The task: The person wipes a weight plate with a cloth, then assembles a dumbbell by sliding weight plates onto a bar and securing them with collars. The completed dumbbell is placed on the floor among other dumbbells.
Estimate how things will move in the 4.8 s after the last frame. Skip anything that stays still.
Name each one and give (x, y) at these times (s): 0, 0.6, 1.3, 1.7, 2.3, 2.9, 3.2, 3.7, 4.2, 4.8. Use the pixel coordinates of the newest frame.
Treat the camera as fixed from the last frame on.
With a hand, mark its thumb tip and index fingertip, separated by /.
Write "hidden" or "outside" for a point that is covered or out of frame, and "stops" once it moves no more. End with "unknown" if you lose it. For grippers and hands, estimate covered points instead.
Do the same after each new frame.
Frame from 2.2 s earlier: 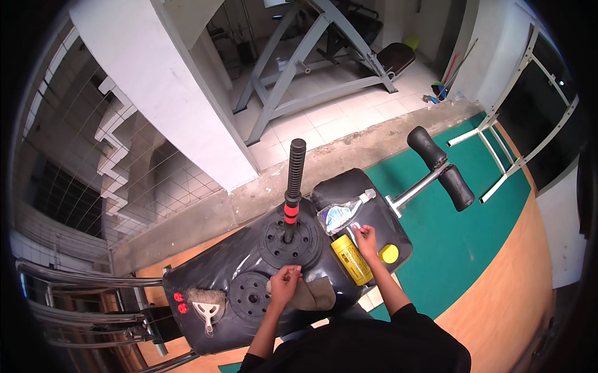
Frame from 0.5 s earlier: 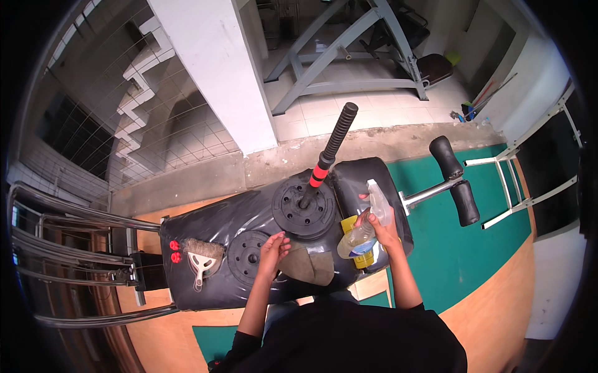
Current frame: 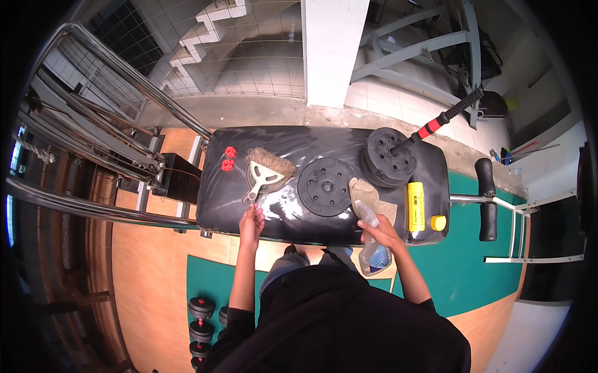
clear spray bottle with blue label: (373, 242) (362, 233) (416, 226) (452, 176) (426, 168) (422, 175) (429, 168) stops
beige cleaning cloth: (372, 201) (372, 201) (372, 201) (372, 201) (372, 201) (372, 201) (372, 201) (372, 201) (361, 180) (331, 186)
left hand: (252, 204)/(258, 204) (256, 206)/(262, 207) (316, 193)/(318, 197) (409, 178)/(409, 177) (422, 173)/(422, 164) (422, 184)/(418, 173) (426, 182)/(425, 176) (341, 212)/(340, 206) (299, 220)/(295, 215) (305, 197)/(298, 195)
right hand: (358, 223)/(360, 224) (354, 216)/(361, 218) (447, 216)/(439, 213) (474, 179)/(465, 180) (438, 167)/(426, 173) (427, 174)/(426, 188) (430, 177)/(436, 184) (360, 216)/(377, 197) (362, 188)/(367, 173) (334, 203)/(323, 189)

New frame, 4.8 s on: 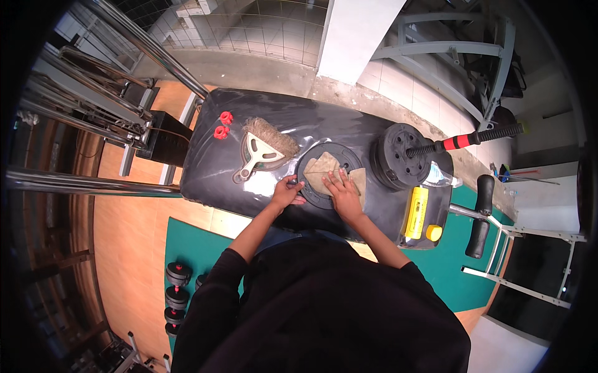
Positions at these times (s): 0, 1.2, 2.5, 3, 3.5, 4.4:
beige cleaning cloth: (335, 176) (340, 206) (365, 199) (329, 186) (365, 194) (345, 195)
left hand: (303, 182)/(295, 177) (305, 181)/(298, 176) (292, 170)/(300, 175) stops
right hand: (333, 194)/(325, 177) (344, 215)/(340, 200) (361, 187)/(361, 176) (328, 206)/(317, 188) (364, 189)/(360, 167) (331, 203)/(322, 189)

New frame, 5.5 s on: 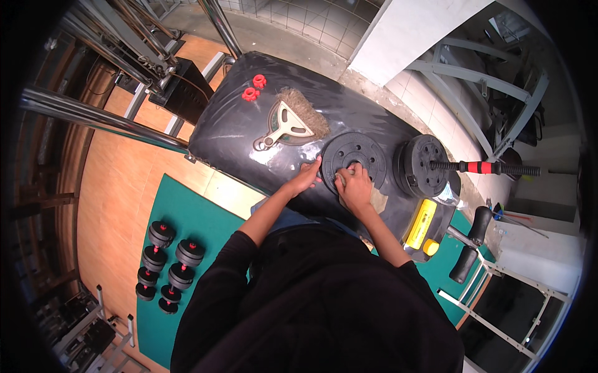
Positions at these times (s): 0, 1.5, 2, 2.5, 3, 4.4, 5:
beige cleaning cloth: (368, 194) (355, 183) (353, 185) stops
right hand: (337, 178)/(342, 173) (341, 169)/(343, 154) (347, 152)/(347, 149) (340, 161)/(344, 154) (337, 160)/(344, 151) (341, 157)/(343, 154) (341, 154)/(344, 148)

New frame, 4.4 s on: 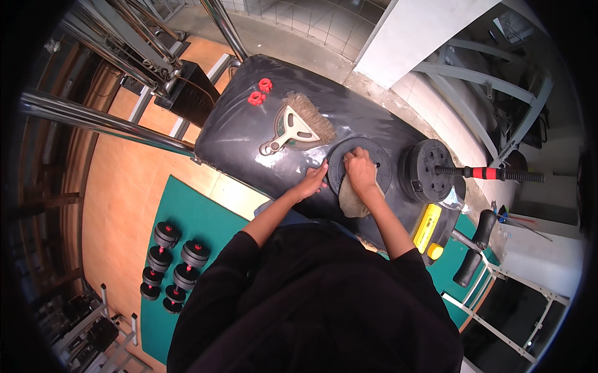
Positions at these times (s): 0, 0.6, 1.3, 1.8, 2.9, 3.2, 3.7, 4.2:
beige cleaning cloth: (353, 192) (356, 192) (357, 189) (365, 176) (373, 155) (361, 163) (377, 196) (359, 157)
right hand: (346, 162)/(348, 158) (346, 158)/(348, 152) (345, 162)/(347, 154) (357, 151)/(373, 133) (364, 148)/(375, 136) (347, 170)/(353, 152) (383, 185)/(385, 170) (351, 158)/(357, 140)

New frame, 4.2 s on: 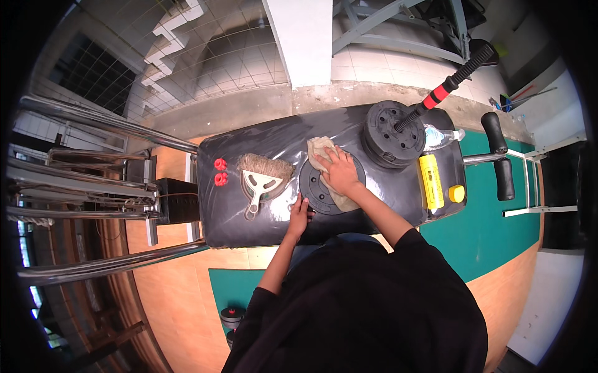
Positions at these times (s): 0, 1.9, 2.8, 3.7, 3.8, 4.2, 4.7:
beige cleaning cloth: (329, 168) (362, 195) (355, 190) (362, 188) (361, 188) (359, 195) (363, 184)
right hand: (323, 174)/(318, 155) (358, 189)/(350, 163) (331, 182)/(336, 180) (333, 186)/(336, 180) (333, 188)/(336, 181) (342, 189)/(337, 179) (339, 187)/(340, 182)

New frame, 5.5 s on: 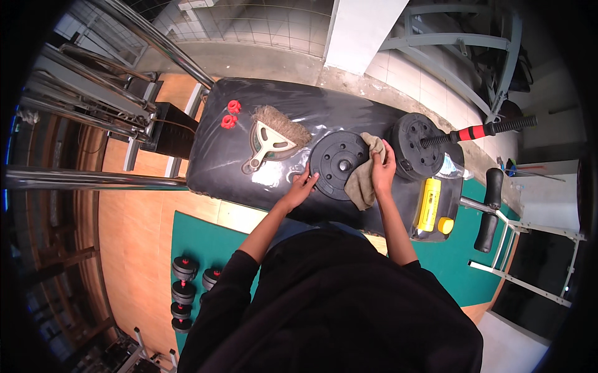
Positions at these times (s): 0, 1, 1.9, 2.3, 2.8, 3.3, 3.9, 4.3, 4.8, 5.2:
beige cleaning cloth: (365, 174) (362, 167) (374, 189) (371, 179) (366, 185) (358, 191) (372, 191) (391, 189) (392, 195) (392, 195)
left hand: (319, 175)/(307, 163) (311, 172)/(306, 166) (305, 168)/(306, 176) (308, 170)/(307, 176) (310, 172)/(302, 164) (311, 173)/(303, 164) (312, 174)/(303, 163) stops
right hand: (374, 150)/(381, 139) (350, 152)/(366, 133) (372, 171)/(375, 152) (355, 175)/(355, 159) (367, 162)/(367, 154) (359, 164)/(366, 157) (369, 167)/(369, 154) (370, 197)/(381, 184) (439, 137)/(457, 143) (450, 124)/(449, 124)

